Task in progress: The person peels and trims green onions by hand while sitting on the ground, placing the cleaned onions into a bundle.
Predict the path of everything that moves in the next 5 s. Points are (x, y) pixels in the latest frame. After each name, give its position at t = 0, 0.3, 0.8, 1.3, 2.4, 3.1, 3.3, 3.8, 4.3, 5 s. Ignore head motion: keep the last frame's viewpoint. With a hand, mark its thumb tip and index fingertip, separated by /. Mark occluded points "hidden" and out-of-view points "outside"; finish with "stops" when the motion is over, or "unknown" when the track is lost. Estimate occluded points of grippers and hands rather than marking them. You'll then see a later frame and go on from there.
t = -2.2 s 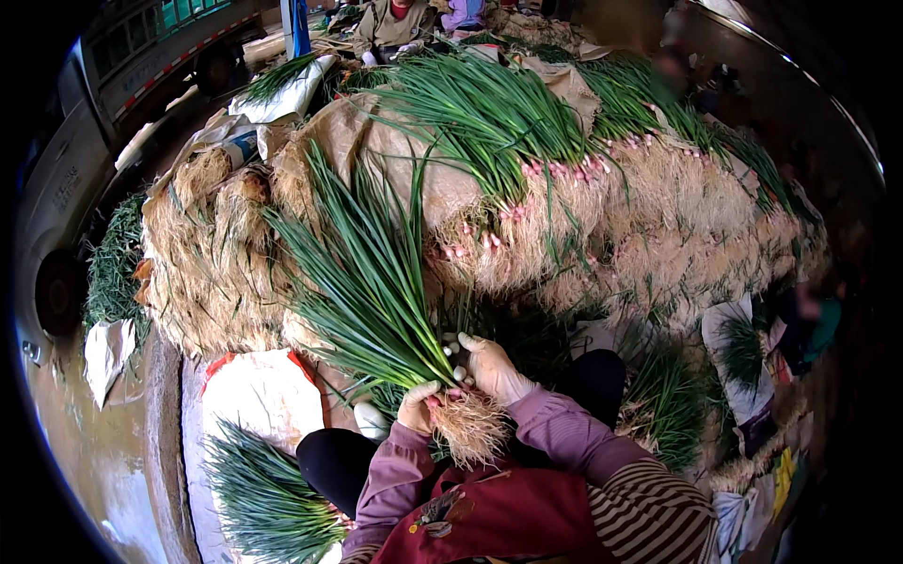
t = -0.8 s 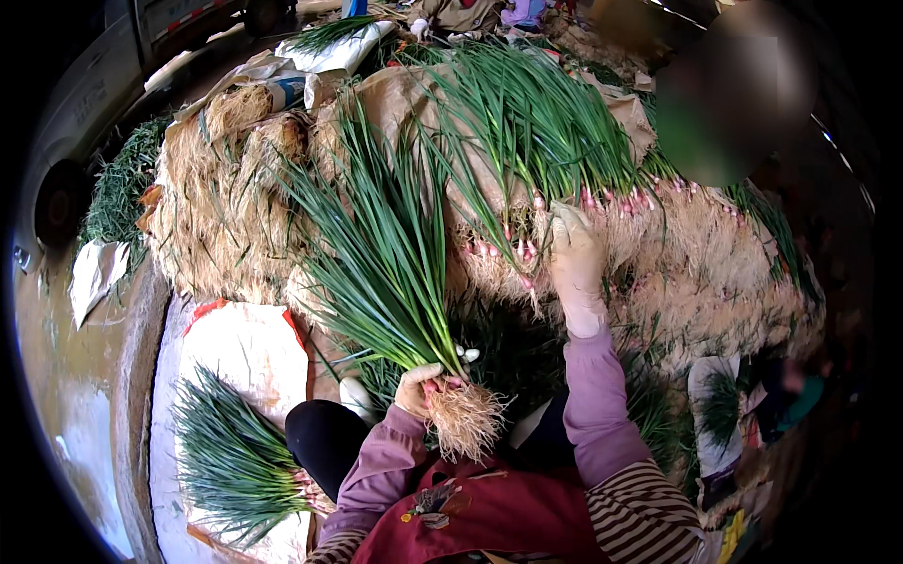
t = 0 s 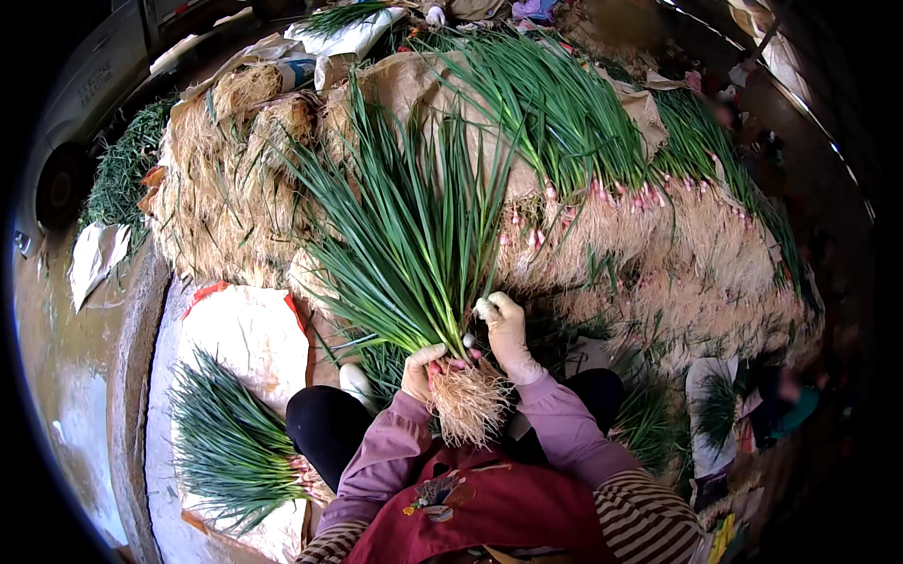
large bunch of green onions: (419, 268) (415, 270) (416, 275) (421, 276) (283, 342) (131, 437) (167, 414) (241, 417) (247, 403) (237, 410)
left hand: (438, 348)/(465, 342) (436, 349)/(464, 338) (440, 352)/(466, 331) (434, 352)/(460, 341) (337, 443)/(352, 412) (185, 451)/(179, 425) (219, 441)/(218, 418) (297, 425)/(302, 424) (304, 437)/(275, 446) (345, 302)/(338, 272)
right hand: (481, 302)/(481, 310) (497, 284)/(495, 283) (486, 310)/(491, 312) (489, 316)/(495, 323) (473, 443)/(430, 384) (510, 310)/(498, 312) (501, 321)/(493, 322) (500, 328)/(501, 327) (511, 352)/(506, 348) (539, 203)/(550, 202)

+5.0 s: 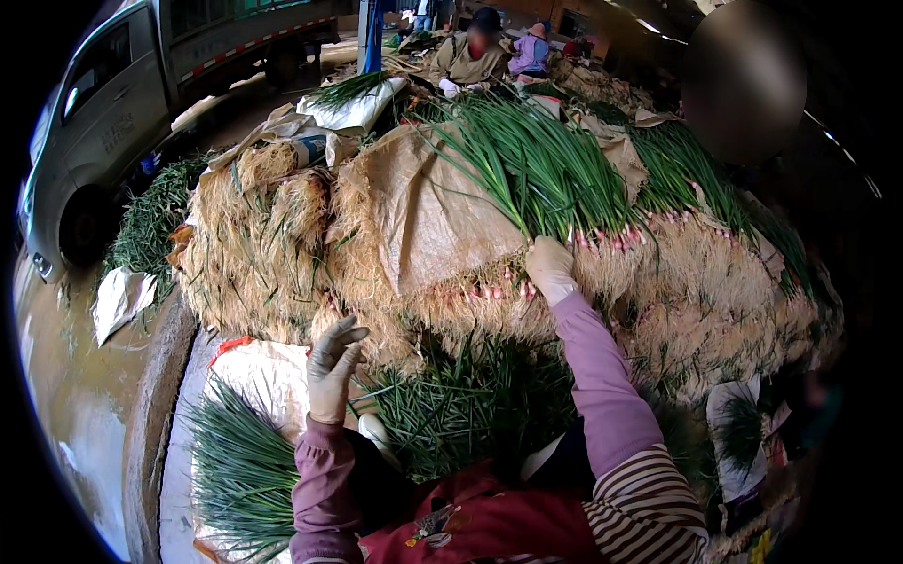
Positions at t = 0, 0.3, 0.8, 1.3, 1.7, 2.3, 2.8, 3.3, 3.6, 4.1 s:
small bunch of green onions: (508, 209) (469, 269) (467, 314) (423, 287) (427, 291) (427, 289) (418, 301) (424, 299) (418, 284) (435, 295)
left hand: (352, 352)/(346, 327) (469, 337)/(472, 332) (484, 374)/(489, 379) (453, 350)/(467, 349) (480, 364)/(482, 356) (466, 354)/(476, 356) (458, 352)/(472, 360) (462, 361)/(466, 356) (456, 364)/(465, 354) (475, 355)/(477, 350)
right hand: (524, 256)/(535, 253) (491, 352)/(501, 350) (486, 355)/(486, 364) (523, 250)/(524, 247) (493, 307)/(499, 307) (487, 351)/(487, 351) (499, 331)/(497, 330) (514, 331)/(517, 330) (535, 265)/(540, 266) (482, 377)/(492, 370)

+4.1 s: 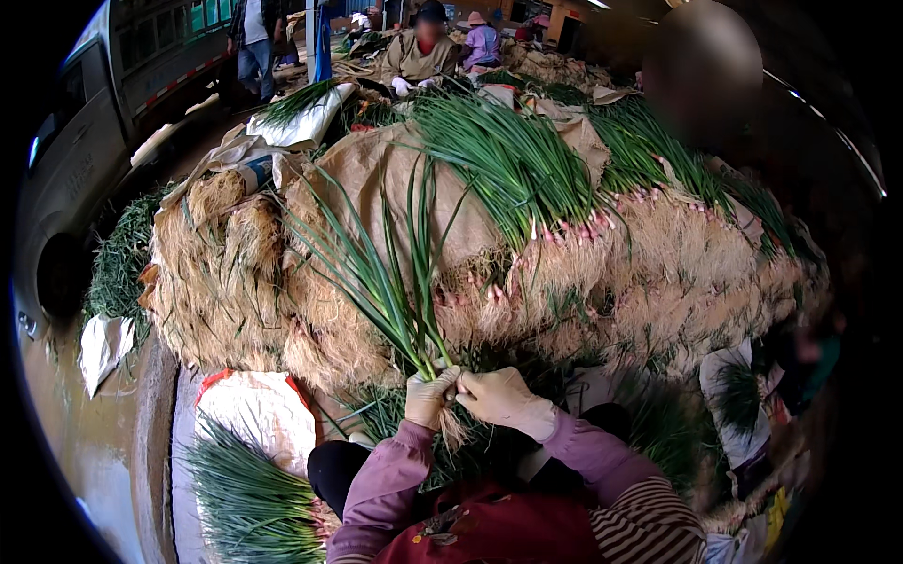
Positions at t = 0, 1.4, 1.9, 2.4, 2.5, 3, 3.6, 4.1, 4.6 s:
small bunch of green onions: (402, 310) (369, 324) (378, 327) (376, 306) (379, 306) (379, 300) (383, 325) stops
right hand: (460, 390)/(470, 381) (465, 364)/(471, 358) (457, 376)/(467, 374) (520, 254)/(532, 259) (523, 251)/(540, 251) (530, 241)/(542, 243) (471, 396)/(473, 389) (489, 289)/(489, 281) (494, 280)/(501, 270)

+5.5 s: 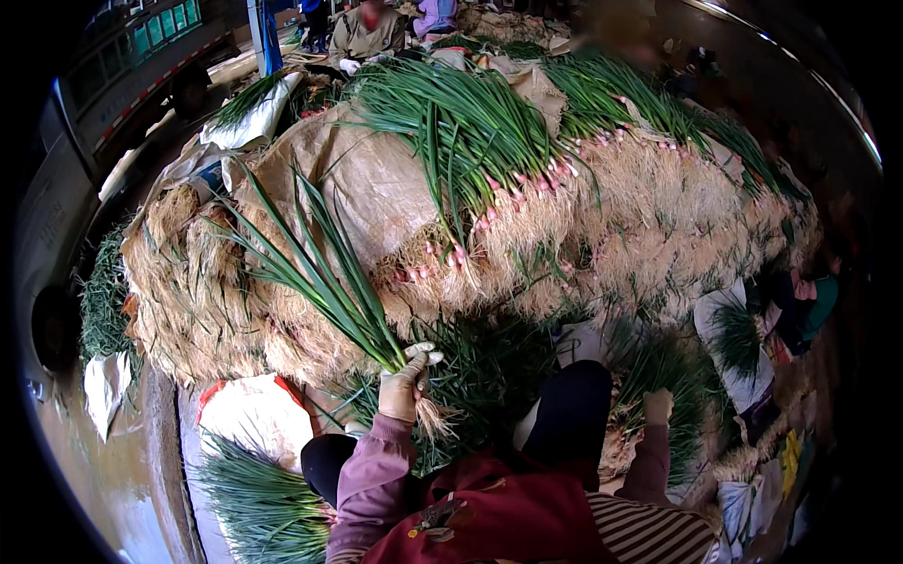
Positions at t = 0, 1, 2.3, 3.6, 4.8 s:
left hand: (423, 354)/(430, 350) (407, 350)/(413, 375) (422, 353)/(423, 358) (425, 356)/(426, 366) (441, 352)/(437, 349)
right hand: (654, 382)/(663, 379) (418, 333)/(418, 338) (426, 329)/(430, 328) (451, 342)/(454, 338) (448, 301)/(461, 299)

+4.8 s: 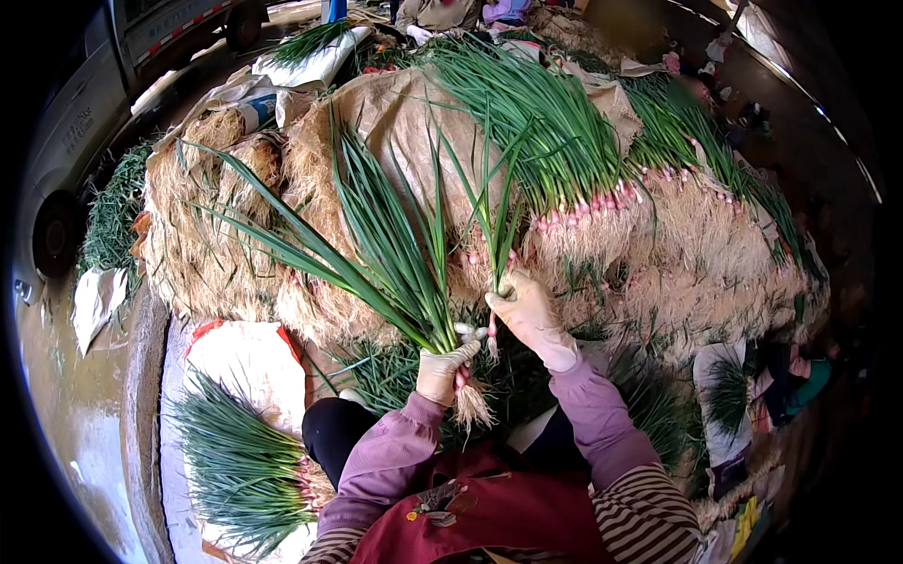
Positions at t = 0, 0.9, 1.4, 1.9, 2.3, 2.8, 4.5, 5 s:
small bunch of green onions: (405, 282) (401, 289) (399, 278) (422, 283) (428, 282) (395, 285) (428, 298) (409, 314)
left hand: (474, 342)/(470, 339) (454, 347)/(452, 343) (461, 343)/(460, 331) (477, 354)/(477, 354) (478, 351)/(475, 364) (462, 351)/(459, 355) (475, 363)/(475, 367) (445, 379)/(445, 389)
right hand: (492, 293)/(504, 294) (490, 336)/(497, 330) (502, 306)/(515, 301) (478, 310)/(474, 322) (468, 330)/(470, 327) (511, 328)/(516, 320) (489, 327)/(487, 323) (457, 380)/(463, 379)

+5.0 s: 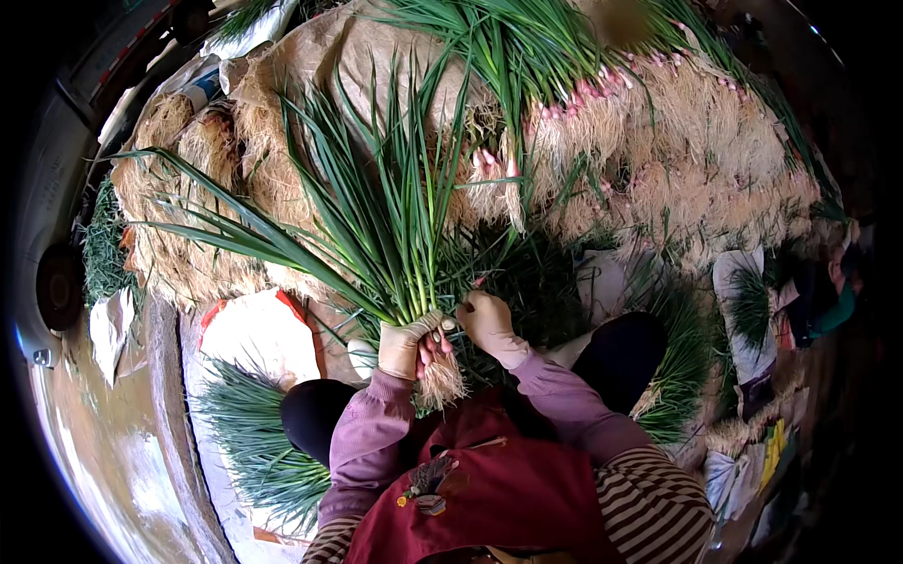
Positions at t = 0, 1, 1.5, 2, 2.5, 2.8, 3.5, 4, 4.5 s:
small bunch of green onions: (388, 247) (404, 243) (404, 240) (376, 228) (392, 228) (391, 222) (399, 225) (395, 218) (356, 229)
left hand: (439, 312)/(441, 324) (456, 323)/(459, 313) (452, 317)/(457, 324) (435, 307)/(438, 290) (460, 311)/(464, 320) (449, 316)/(453, 315) (454, 306)/(464, 308) (448, 315)/(458, 315) (438, 305)/(437, 281)
right hand: (459, 311)/(466, 308) (490, 271)/(499, 266) (490, 283)/(491, 277) (485, 238)/(491, 236) (458, 241)/(463, 243) (481, 297)/(492, 293) (487, 299)/(485, 302) (470, 270)/(476, 276) (528, 120)/(538, 117)

